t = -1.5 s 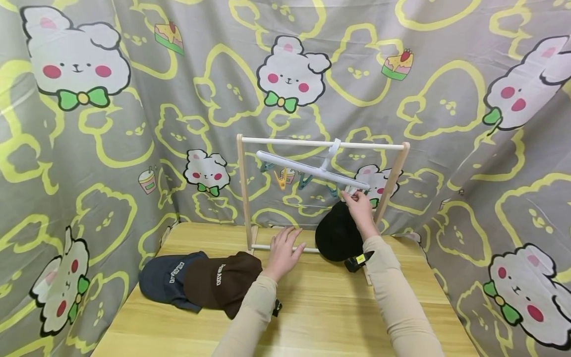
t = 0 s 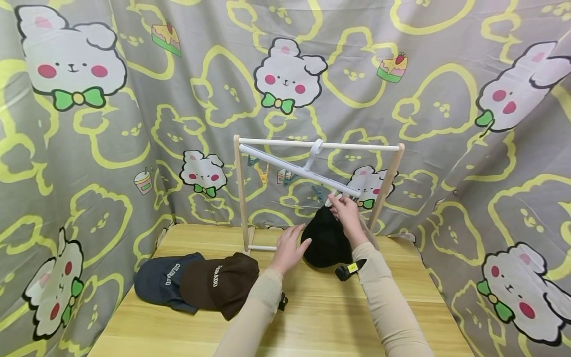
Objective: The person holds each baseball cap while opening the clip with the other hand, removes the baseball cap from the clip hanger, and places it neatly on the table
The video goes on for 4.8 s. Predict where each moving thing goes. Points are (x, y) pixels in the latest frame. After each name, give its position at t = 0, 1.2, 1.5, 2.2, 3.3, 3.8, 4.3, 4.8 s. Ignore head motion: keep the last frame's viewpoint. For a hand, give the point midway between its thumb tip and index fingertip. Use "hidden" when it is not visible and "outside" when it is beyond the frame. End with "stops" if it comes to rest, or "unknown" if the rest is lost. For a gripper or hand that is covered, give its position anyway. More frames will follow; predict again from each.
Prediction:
black baseball cap: (326, 239) (328, 239) (329, 239) (329, 240) (322, 242) (311, 243) (302, 241) (301, 241)
left hand: (309, 233) (321, 226) (323, 225) (327, 224) (322, 224) (315, 223) (311, 220) (310, 220)

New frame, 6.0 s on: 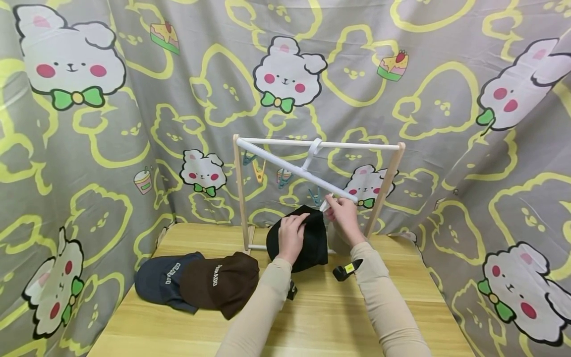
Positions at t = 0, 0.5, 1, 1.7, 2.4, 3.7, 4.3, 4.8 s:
black baseball cap: (299, 239) (299, 239) (297, 240) (295, 241) (291, 243) (287, 252) (282, 258) (280, 262)

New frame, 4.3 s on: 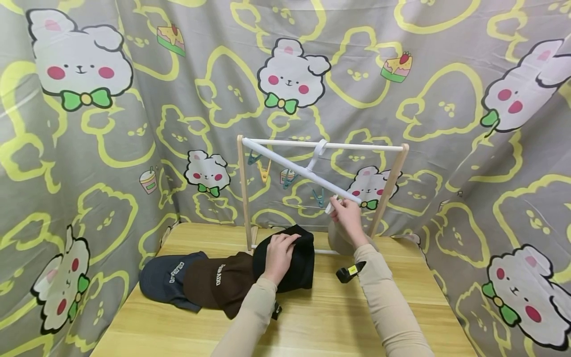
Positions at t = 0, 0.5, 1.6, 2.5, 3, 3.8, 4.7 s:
black baseball cap: (285, 258) (283, 262) (279, 269) (277, 276) (277, 279) (272, 282) (269, 287)
left hand: (299, 241) (298, 245) (295, 251) (296, 259) (296, 263) (292, 266) (291, 268)

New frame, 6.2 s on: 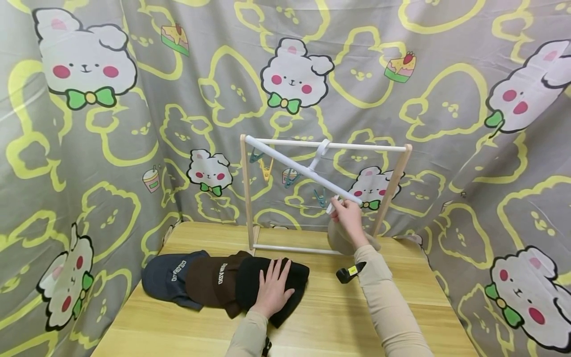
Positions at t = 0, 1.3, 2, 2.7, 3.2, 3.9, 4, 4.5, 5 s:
left hand: (292, 277) (290, 275) (291, 271) (294, 263) (297, 254) (300, 245) (301, 244) (306, 238) (309, 235)
right hand: (335, 205) (335, 205) (336, 204) (336, 203) (336, 203) (338, 202) (339, 202) (342, 202) (348, 201)

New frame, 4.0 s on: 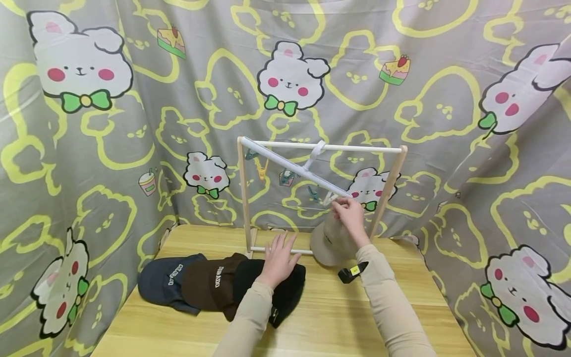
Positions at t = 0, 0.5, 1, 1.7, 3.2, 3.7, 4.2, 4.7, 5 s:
left hand: (299, 245) (303, 240) (307, 237) (314, 234) (322, 238) (327, 240) (331, 239) stops
right hand: (336, 203) (340, 203) (345, 203) (349, 203) (344, 208) stops

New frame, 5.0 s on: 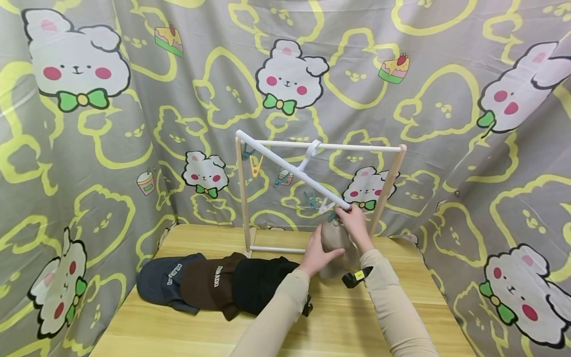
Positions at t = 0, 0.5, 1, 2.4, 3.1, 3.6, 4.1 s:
beige baseball cap: (336, 249) (334, 249) (330, 249) (329, 242) (324, 242) (320, 244) (318, 244)
left hand: (332, 236) (330, 237) (325, 235) (329, 223) (327, 226) stops
right hand: (340, 210) (340, 209) (340, 209) (348, 201) stops

